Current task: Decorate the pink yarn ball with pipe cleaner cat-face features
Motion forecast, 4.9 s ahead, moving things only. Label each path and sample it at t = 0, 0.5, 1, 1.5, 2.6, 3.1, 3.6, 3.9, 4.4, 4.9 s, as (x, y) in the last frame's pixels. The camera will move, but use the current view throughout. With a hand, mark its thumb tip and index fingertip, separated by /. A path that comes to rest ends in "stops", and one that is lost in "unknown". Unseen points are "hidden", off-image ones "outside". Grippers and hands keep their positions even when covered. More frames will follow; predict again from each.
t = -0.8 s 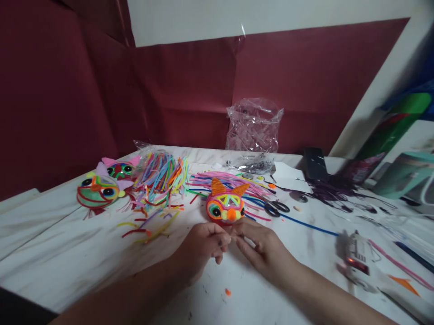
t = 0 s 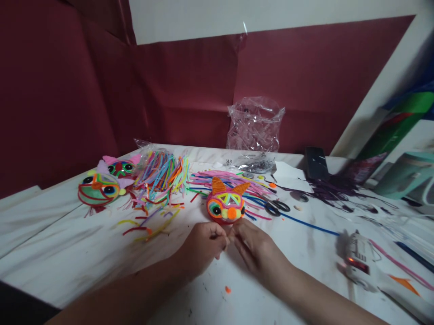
cream pipe cleaner: (228, 237) (228, 233) (229, 228) (230, 238) (227, 231) (228, 238) (229, 232) stops
left hand: (225, 240)/(224, 247) (229, 238)/(226, 244) (230, 233)/(226, 240) (228, 241)/(224, 249) (226, 232)/(221, 241) (223, 238)/(222, 246) (227, 234)/(223, 243) (223, 242)/(224, 252) (227, 234)/(224, 242) (224, 231)/(222, 240)
right hand: (230, 236)/(232, 248) (230, 229)/(231, 241) (229, 231)/(229, 233) (234, 236)/(232, 251) (227, 231)/(228, 238) (234, 236)/(231, 247) (229, 229)/(232, 240) (235, 240)/(231, 251) (231, 230)/(233, 242) (227, 232)/(227, 239)

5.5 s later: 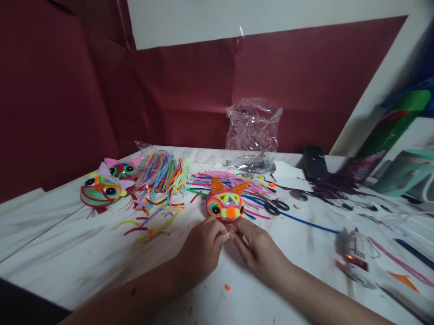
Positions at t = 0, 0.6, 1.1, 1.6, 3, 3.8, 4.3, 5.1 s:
cream pipe cleaner: (228, 235) (227, 231) (228, 237) (227, 231) (227, 231) (229, 231) (228, 238) (224, 225)
left hand: (223, 233)/(222, 244) (224, 231)/(222, 238) (223, 237)/(224, 248) (224, 231)/(221, 240) (223, 230)/(222, 239) (221, 233)/(222, 241) (223, 238)/(223, 247) (206, 210)/(210, 207)
right hand: (233, 233)/(231, 243) (230, 229)/(230, 239) (236, 237)/(234, 248) (225, 232)/(229, 240) (226, 230)/(229, 240) (232, 229)/(235, 241) (233, 237)/(232, 249) (237, 218)/(242, 231)

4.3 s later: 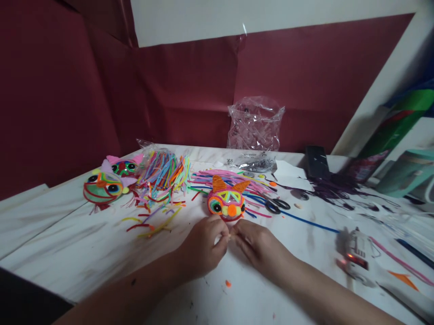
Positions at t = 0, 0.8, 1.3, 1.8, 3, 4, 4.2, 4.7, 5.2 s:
cream pipe cleaner: (229, 235) (225, 222) (233, 231) (239, 214) (229, 228) (229, 233) (228, 227) (231, 238) (227, 226)
left hand: (224, 235)/(224, 244) (208, 208)/(212, 204) (230, 233)/(227, 242) (219, 220)/(214, 226) (228, 229)/(226, 240) (226, 233)/(224, 241) (227, 228)/(225, 236) (226, 237)/(226, 247) (229, 226)/(224, 235)
right hand: (234, 234)/(233, 246) (238, 216)/(243, 229) (236, 233)/(235, 240) (252, 207)/(257, 215) (231, 233)/(232, 240) (231, 234)/(231, 242) (228, 229)/(230, 235) (238, 239)/(236, 250) (232, 229)/(229, 235)

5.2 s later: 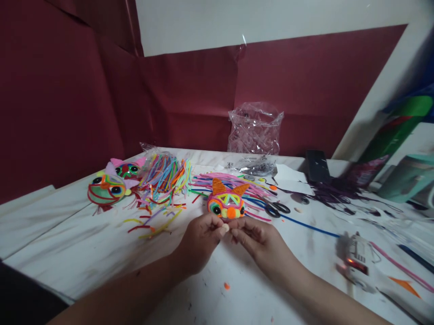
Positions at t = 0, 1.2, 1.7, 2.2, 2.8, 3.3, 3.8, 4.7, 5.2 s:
cream pipe cleaner: (226, 227) hidden (234, 218) (232, 228) (231, 221) (231, 228) (232, 233) (231, 218) (234, 223)
left hand: (228, 228)/(223, 236) (217, 195)/(217, 201) (234, 218)/(231, 226) (227, 226)/(226, 234) (229, 221)/(227, 229) (226, 226)/(226, 233) (228, 230)/(227, 240) (208, 197)/(208, 194) (226, 223)/(223, 235)
right hand: (231, 230)/(228, 237) (246, 217)/(234, 206) (236, 220)/(234, 226) (235, 226)/(236, 237) (233, 225)/(230, 227) (236, 227)/(237, 236) (239, 233)/(236, 239) (241, 210)/(247, 223) (241, 216)/(243, 226)

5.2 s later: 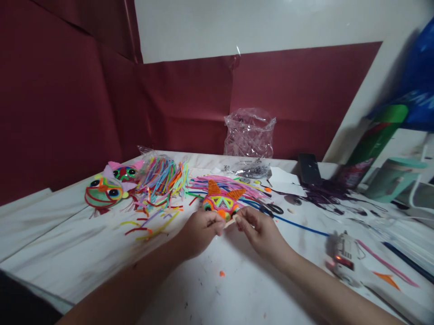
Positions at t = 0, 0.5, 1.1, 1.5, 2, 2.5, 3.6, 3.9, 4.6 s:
cream pipe cleaner: (229, 223) (225, 225) (227, 227) (226, 208) (214, 216) (215, 214) (228, 216) (232, 222) (228, 224)
left hand: (222, 223)/(219, 235) (219, 225)/(217, 238) (222, 223)/(221, 231) (218, 213)/(216, 214) (226, 224)/(226, 230) (228, 226)/(225, 231) (231, 232)/(222, 236) (223, 222)/(219, 226) (230, 225)/(226, 230)
right hand: (236, 216)/(237, 226) (233, 221)/(234, 232) (227, 223)/(233, 234) (238, 208)/(240, 221) (227, 221)/(229, 237) (224, 224)/(230, 241) (228, 220)/(229, 229) (236, 213)/(237, 224) (232, 217)/(234, 229)

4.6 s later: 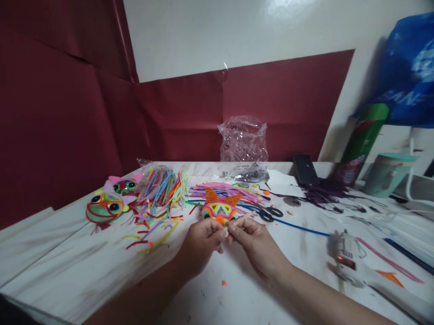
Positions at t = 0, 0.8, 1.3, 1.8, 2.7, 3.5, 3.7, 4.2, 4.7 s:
cream pipe cleaner: (226, 231) (212, 217) (224, 229) (225, 226) (220, 225) (219, 224) (219, 224) (220, 233) (227, 240)
black-handled scissors: (263, 211) (263, 211) (263, 211) (263, 211) hidden (292, 252) (263, 260) (242, 253) (246, 260)
left hand: (229, 232)/(225, 238) (215, 211)/(208, 221) (231, 227)/(224, 231) (231, 225)/(221, 229) (223, 223)/(217, 230) (222, 221)/(217, 223) (221, 222)/(216, 223) (225, 232)/(222, 230) (231, 239)/(228, 237)
right hand: (229, 224)/(232, 236) (218, 272)/(223, 280) (433, 266)/(426, 276) (423, 253)/(421, 243) unknown

